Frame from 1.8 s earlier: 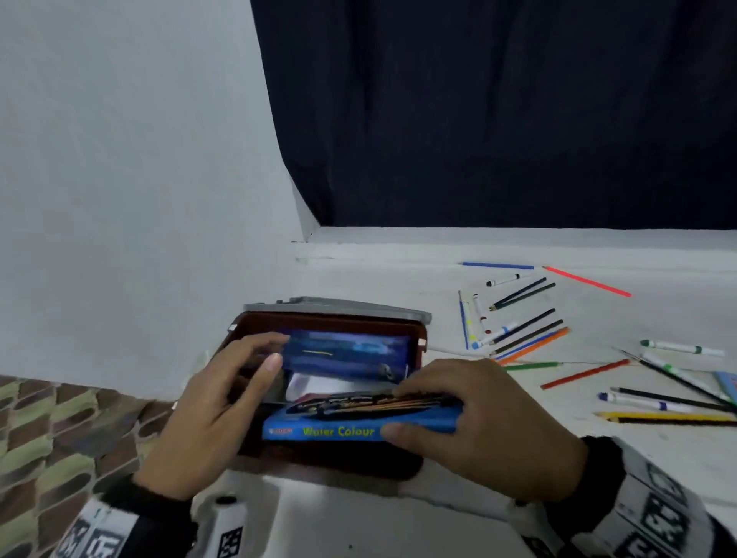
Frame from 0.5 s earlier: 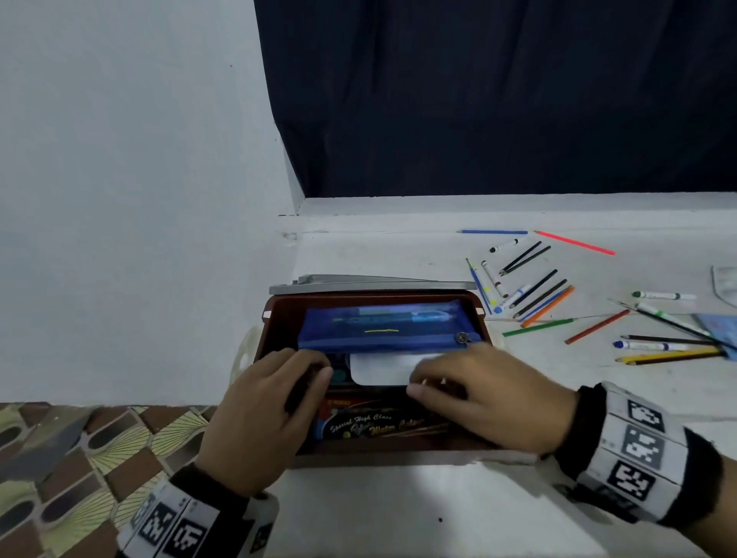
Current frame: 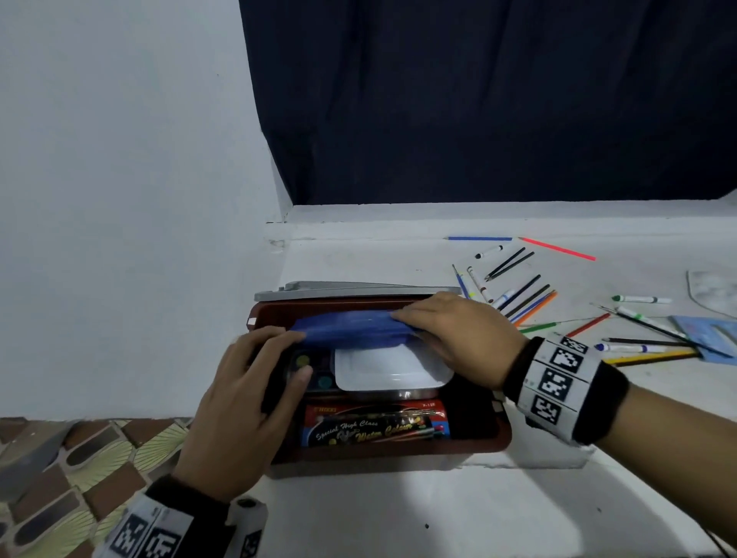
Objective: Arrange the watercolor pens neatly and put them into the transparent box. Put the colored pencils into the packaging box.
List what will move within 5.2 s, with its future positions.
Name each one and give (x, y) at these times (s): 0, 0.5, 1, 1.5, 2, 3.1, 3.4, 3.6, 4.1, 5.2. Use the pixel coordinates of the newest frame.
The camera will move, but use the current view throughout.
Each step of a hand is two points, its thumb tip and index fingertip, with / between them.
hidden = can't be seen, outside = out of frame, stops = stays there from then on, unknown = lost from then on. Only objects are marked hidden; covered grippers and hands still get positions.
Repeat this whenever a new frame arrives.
blue pencil pouch: (355, 329) (368, 414) (359, 428) (364, 418) (399, 414) (386, 417) stops
white lidded container: (391, 366) (391, 366) (391, 366) (391, 366) (404, 355) (340, 357) (316, 372) (322, 368) (459, 369) hidden
blue Neon pencil box sleeve: (707, 339) (707, 339) (707, 339) (707, 339) (707, 339) (707, 339) (707, 339) (707, 339) (707, 339) outside
left hand: (303, 372)/(304, 337) (314, 384)/(326, 380) (328, 406)/(327, 426) (333, 406)/(339, 402) (386, 393)/(391, 364) (369, 380)/(341, 350) (354, 374)/(320, 354) (382, 374)/(361, 363) (621, 362)/(602, 362) outside
right hand: (409, 335)/(395, 317) (418, 408)/(397, 401) (398, 414)/(428, 430) (400, 428)/(412, 448) (436, 401)/(426, 397) (451, 394)/(429, 371) (450, 394)/(431, 370) (448, 390)/(432, 364) (687, 384)/(669, 363) outside

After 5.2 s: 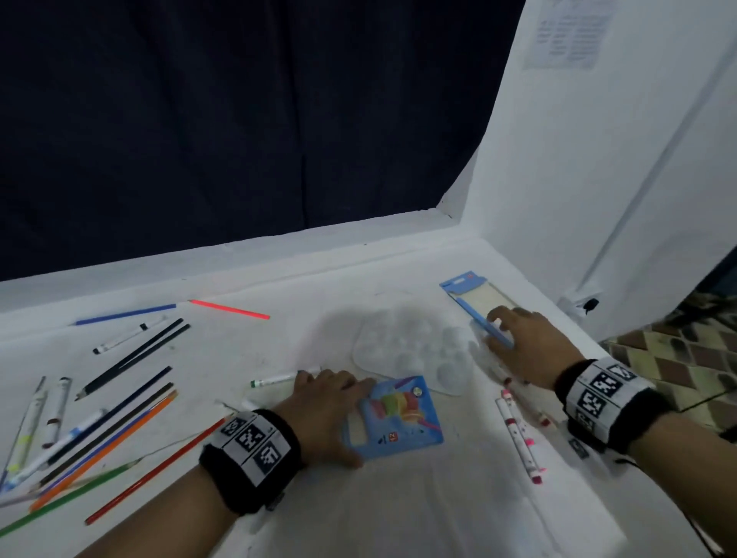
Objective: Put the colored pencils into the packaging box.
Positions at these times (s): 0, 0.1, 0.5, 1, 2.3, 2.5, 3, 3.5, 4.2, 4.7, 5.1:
blue Neon pencil box sleeve: (389, 418) (390, 413) (412, 336) (378, 324) outside outside outside outside outside outside outside
blue pencil box inner tray: (484, 305) (482, 301) (495, 300) (497, 315) (267, 490) (256, 493) (234, 491) (164, 523) outside outside outside
left hand: (364, 460)/(374, 378) (367, 452)/(381, 373) (405, 392)/(391, 304) (400, 355)/(335, 283) outside/(122, 552) outside/(173, 496) outside/(121, 484) outside/(34, 518) outside outside outside
right hand: (488, 337)/(490, 323) (491, 328)/(493, 312) (479, 327)/(482, 314) (481, 323)/(487, 316) (274, 538)/(233, 452) (285, 533)/(235, 438) (234, 539)/(213, 427) outside/(164, 428) outside/(177, 499) outside/(188, 542) outside

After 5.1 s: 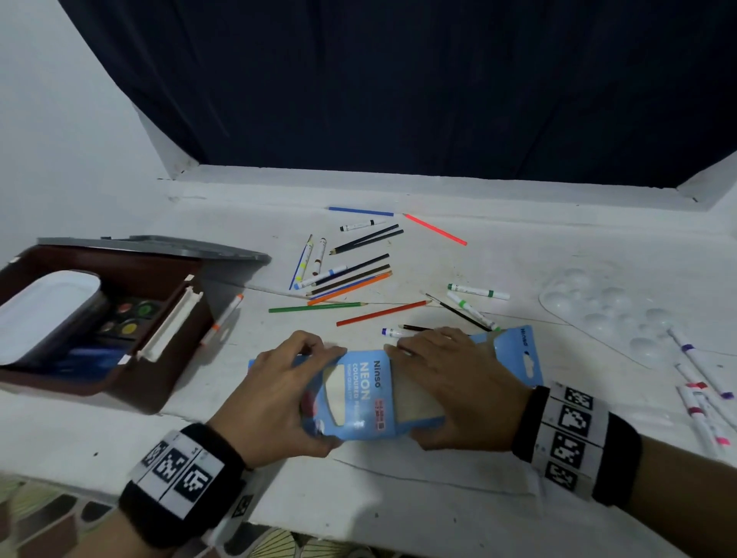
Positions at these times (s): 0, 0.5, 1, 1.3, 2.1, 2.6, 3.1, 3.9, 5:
blue Neon pencil box sleeve: (340, 396) (289, 364) (260, 424) (282, 443) (335, 426) (368, 385) stops
blue pencil box inner tray: (443, 382) (396, 360) (363, 351) (330, 345) (364, 355) (384, 346) stops
red pencil: (383, 313) (383, 313) (383, 313) (383, 313) (383, 313) (383, 313) (436, 295) (379, 241) (366, 318)
black pencil: hidden hidden hidden hidden (423, 333) (423, 333) (456, 316) (435, 269) (395, 326)
left hand: (340, 453)/(349, 354) (303, 426)/(312, 337) (289, 399)/(311, 366) (292, 424)/(310, 370) (342, 395)/(352, 348) (392, 300)/(392, 291) (424, 312)/(420, 303) (386, 244)/(389, 238) (381, 310)/(372, 293)
right hand: (408, 441)/(394, 352) (392, 406)/(390, 327) (374, 391)/(330, 328) (368, 363)/(326, 338) (449, 332)/(445, 338) (491, 358)/(465, 338) (484, 322)/(475, 311) (437, 288)/(440, 275) (390, 333)/(393, 308)

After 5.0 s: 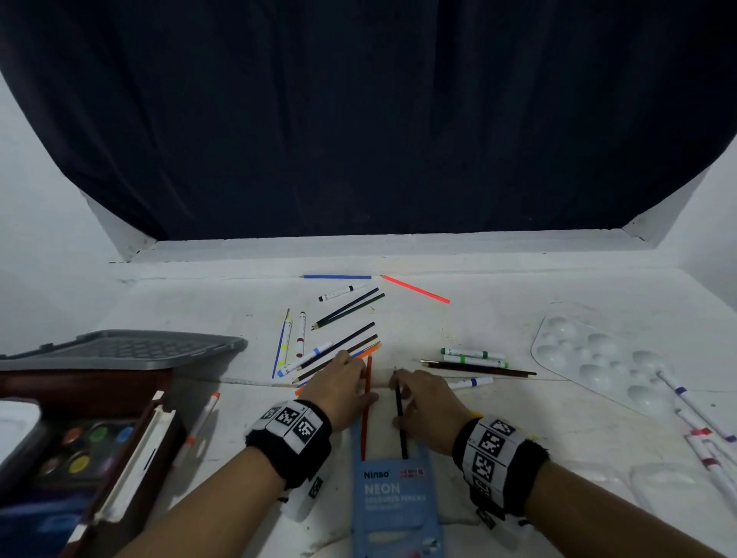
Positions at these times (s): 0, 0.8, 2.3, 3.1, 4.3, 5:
red pencil: (366, 408) (361, 419) (349, 418) stops
black pencil: (401, 416) (366, 441) (360, 441) stops
green pencil: (280, 428) (280, 428) (317, 386) (364, 438) stops
yellow pencil: (476, 413) (476, 413) (438, 364) (398, 420) (366, 449) (370, 438)
left hand: (378, 391)/(365, 372) (362, 464)/(357, 419) (322, 391)/(315, 391) (381, 450)/(372, 413) (360, 481)/(363, 410) (333, 387)/(343, 377)
right hand: (393, 419)/(391, 389) (384, 456)/(359, 444) (449, 381)/(456, 383) (399, 422)/(403, 393) (369, 468)/(358, 455) (366, 431)/(352, 430)

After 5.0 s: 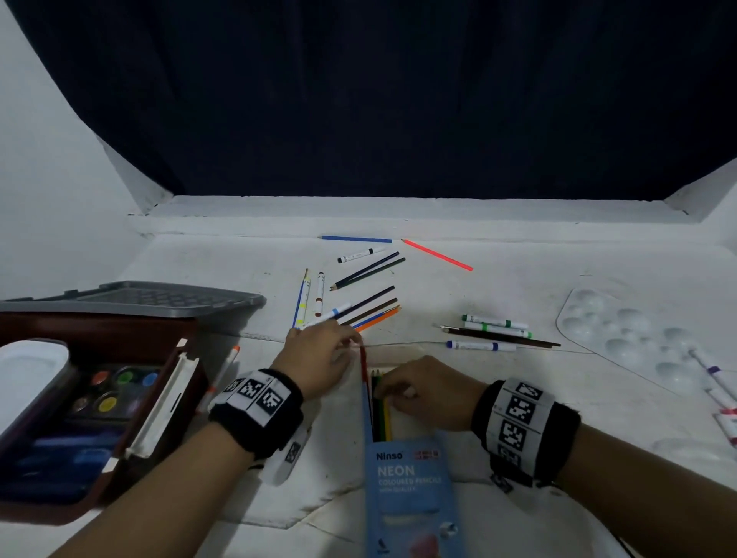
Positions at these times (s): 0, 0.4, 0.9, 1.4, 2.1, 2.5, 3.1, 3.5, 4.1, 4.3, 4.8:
orange pencil: (375, 320) (365, 320) (331, 309) (313, 359) (371, 355) (392, 354) (391, 378) (393, 393) stops
brown pencil: (368, 312) (368, 312) (344, 314) (365, 271) (422, 348) (419, 351) (395, 367) (396, 369) (394, 393) stops
left hand: (353, 346)/(364, 337) (336, 333)/(344, 331) (296, 338)/(307, 336) (290, 344)/(290, 337) (392, 310)/(398, 301) (383, 391)/(408, 401) (384, 407)/(390, 390) (380, 428)/(396, 407) (383, 434)/(381, 369) (383, 435)/(381, 373) (381, 435)/(379, 364)
right hand: (387, 390)/(372, 388) (395, 315)/(386, 317) (379, 305)/(369, 308) (397, 296)/(394, 296) (422, 362)/(425, 353) (416, 362)/(423, 352) (399, 390)/(402, 357) (394, 400)/(384, 383) (410, 404)/(392, 414) (414, 379)/(402, 381) (482, 331)/(469, 332)

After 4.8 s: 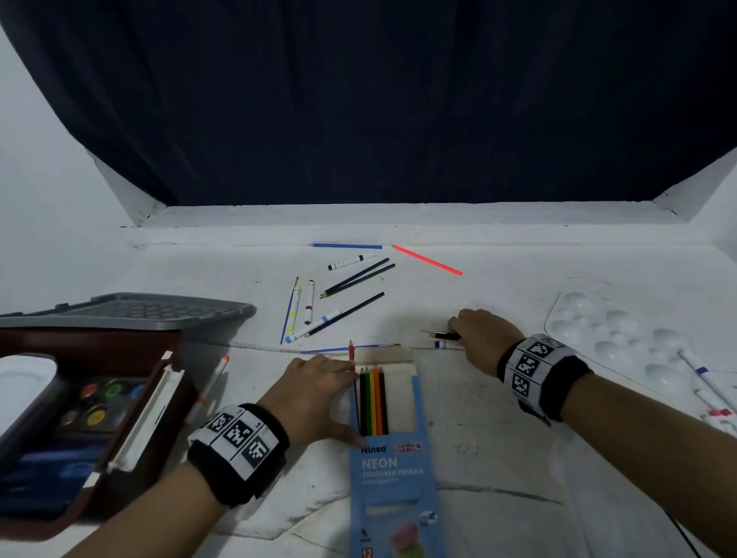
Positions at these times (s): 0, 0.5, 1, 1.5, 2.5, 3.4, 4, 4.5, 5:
dark navy pencil: (346, 314) (358, 305) (363, 319) (371, 263) (390, 381) (388, 403) (382, 407) stops
dark brown pencil: (451, 336) (452, 327) (456, 326) (436, 312) (411, 387) (394, 404) (388, 407) stops
neon pink pencil: (427, 260) (427, 260) (427, 260) (427, 260) (427, 260) (427, 260) (420, 254) (415, 267) (434, 277)
dark green pencil: (359, 280) (359, 280) (359, 280) (359, 280) (359, 280) (359, 280) (370, 273) (376, 288) (376, 261)
left hand: (368, 443)/(367, 371) (344, 314)/(336, 315) (340, 320)/(342, 320) (347, 274)/(336, 266) (400, 359)/(384, 342) (378, 405)/(378, 364) (346, 286)/(349, 279) (352, 286)/(359, 285) (356, 276)/(357, 278)
right hand: (469, 336)/(457, 337) (452, 343)/(450, 335) (450, 341)/(457, 335) (428, 285)/(432, 297) (402, 373)/(397, 340) (390, 408)/(396, 402) (436, 270)/(433, 261) (446, 270)/(440, 272) (428, 300)/(431, 248)

